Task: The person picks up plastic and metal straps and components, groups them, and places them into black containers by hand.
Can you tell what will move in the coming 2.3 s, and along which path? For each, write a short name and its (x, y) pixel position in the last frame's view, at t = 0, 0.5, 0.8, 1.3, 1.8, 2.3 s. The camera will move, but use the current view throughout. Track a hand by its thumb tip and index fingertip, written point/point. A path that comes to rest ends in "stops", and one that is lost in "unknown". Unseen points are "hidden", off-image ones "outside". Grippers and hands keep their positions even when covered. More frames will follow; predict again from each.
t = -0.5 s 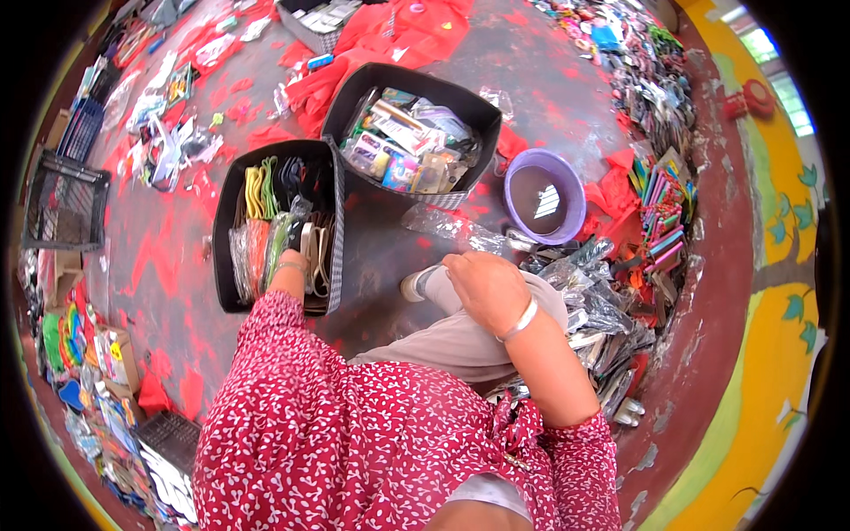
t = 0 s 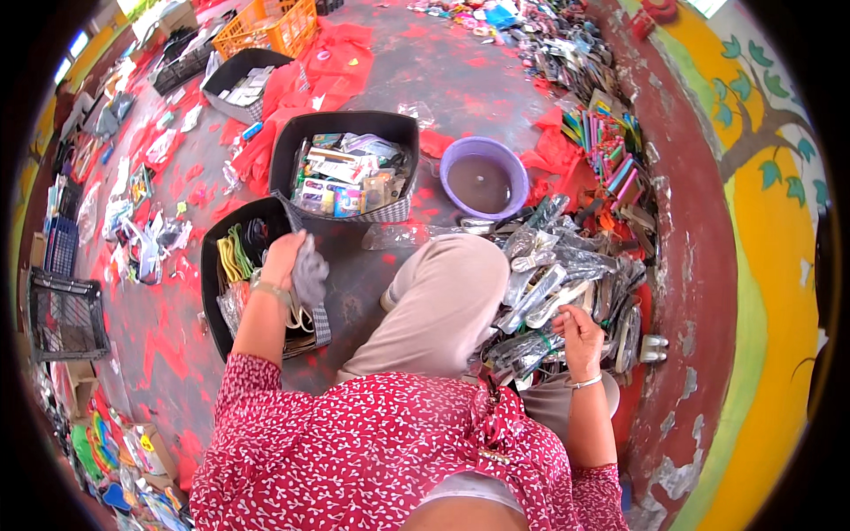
gray cloth rag: (309, 272) (493, 181) stops
left hand: (301, 232)/(307, 243) (474, 135)/(478, 146) (387, 148)/(392, 174) (439, 251)/(438, 225) (433, 282)/(455, 246) (478, 261)/(484, 251)
right hand: (566, 316)/(561, 309) (574, 332)/(569, 329) (574, 346)/(570, 342) (599, 384)/(601, 378) (598, 413)/(599, 401) (604, 398)/(596, 385)

